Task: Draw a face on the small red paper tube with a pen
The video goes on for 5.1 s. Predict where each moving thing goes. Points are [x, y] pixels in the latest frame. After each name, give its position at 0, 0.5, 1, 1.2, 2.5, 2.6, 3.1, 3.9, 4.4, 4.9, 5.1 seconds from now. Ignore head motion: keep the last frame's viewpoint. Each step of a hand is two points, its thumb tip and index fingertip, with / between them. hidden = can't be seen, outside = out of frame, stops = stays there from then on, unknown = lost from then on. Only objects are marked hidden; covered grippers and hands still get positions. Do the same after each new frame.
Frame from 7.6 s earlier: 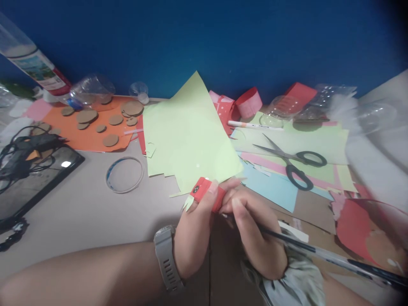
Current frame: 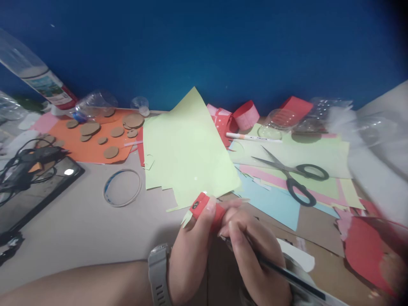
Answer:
black and clear pen: [286, 274] [285, 273] [284, 274] [285, 272] [289, 264] [297, 267] [306, 266] [304, 264] [304, 264] [300, 270] [301, 267]
right hand: [228, 215]/[225, 245] [227, 216]/[224, 246] [228, 216]/[224, 245] [229, 218]/[226, 244] [253, 209]/[235, 232] [253, 204]/[234, 229] [246, 195]/[235, 224] [249, 198]/[234, 223] [247, 198]/[233, 225] [244, 203]/[232, 231] [245, 202]/[231, 228]

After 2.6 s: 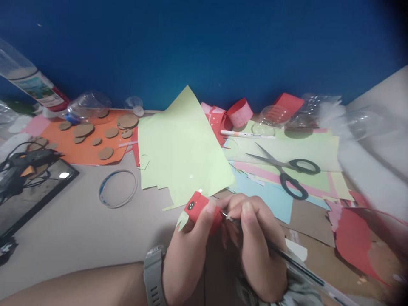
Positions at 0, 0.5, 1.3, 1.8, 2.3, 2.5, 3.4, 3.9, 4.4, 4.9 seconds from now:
black and clear pen: [287, 258] [296, 256] [294, 255] [294, 254] [290, 260] [292, 258] [291, 262] [287, 269] [288, 266] [287, 266]
left hand: [216, 198]/[219, 219] [212, 196]/[219, 225] [213, 197]/[225, 223] [211, 197]/[217, 226] [209, 196]/[217, 221] [210, 196]/[218, 225] [210, 196]/[218, 223] [210, 194]/[218, 222] [210, 191]/[219, 217] [211, 192]/[237, 201]
right hand: [246, 200]/[228, 224] [239, 190]/[229, 219] [242, 193]/[228, 218] [240, 194]/[228, 221] [237, 199]/[227, 227] [238, 198]/[226, 224] [235, 202]/[226, 229] [229, 209]/[222, 235] stops

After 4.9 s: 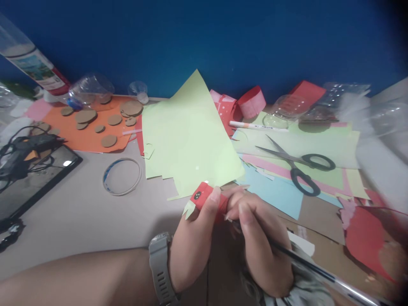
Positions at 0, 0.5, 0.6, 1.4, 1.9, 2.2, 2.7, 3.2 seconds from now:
black and clear pen: [301, 261] [297, 263] [293, 264] [293, 265] [293, 263] [288, 266] [294, 262] [314, 250]
left hand: [218, 184]/[245, 194] [219, 182]/[249, 193] [219, 183]/[250, 194] [217, 185]/[249, 198] [216, 184]/[244, 199] [218, 183]/[243, 199] [217, 182]/[240, 198] [217, 184]/[230, 203]
right hand: [237, 203]/[229, 228] [237, 203]/[228, 229] [234, 205]/[226, 231] [231, 206]/[226, 232] [232, 205]/[226, 230] [224, 208]/[222, 234] [232, 204]/[229, 230] [252, 188]/[237, 217]

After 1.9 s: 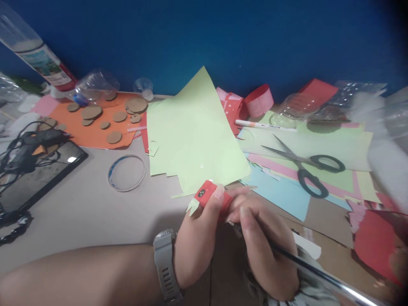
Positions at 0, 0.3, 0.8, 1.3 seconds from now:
black and clear pen: [302, 264] [297, 267] [303, 263] [325, 252]
left hand: [221, 183]/[249, 199] [223, 182]/[248, 199] [223, 180]/[245, 198] [222, 183]/[235, 202]
right hand: [238, 204]/[231, 229] [230, 207]/[227, 233] [238, 203]/[234, 229] [259, 188]/[243, 217]

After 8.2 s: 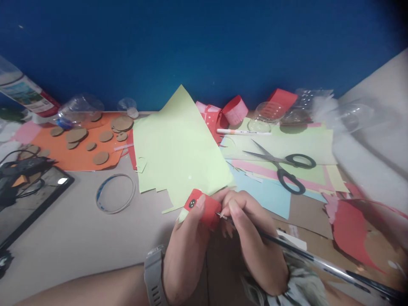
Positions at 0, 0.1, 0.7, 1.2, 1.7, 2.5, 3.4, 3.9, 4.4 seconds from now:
small red paper tube: [203, 208] [203, 208] [203, 208] [203, 208] [202, 208] [201, 208] [189, 188] [182, 179] [185, 166]
black and clear pen: [301, 253] [300, 253] [301, 251] [299, 251] [296, 254] [292, 257] [307, 251] [301, 244] [253, 224]
left hand: [207, 188]/[228, 216] [208, 188]/[227, 218] [207, 188]/[232, 215] [207, 189]/[231, 212] [207, 187]/[223, 215] [203, 188]/[232, 204] unknown
right hand: [230, 198]/[229, 227] [228, 199]/[228, 229] [231, 195]/[227, 225] [230, 196]/[226, 226] [228, 201]/[226, 233] [224, 204]/[222, 235] [250, 200]/[229, 224] [250, 187]/[227, 206] [211, 141]/[215, 154]

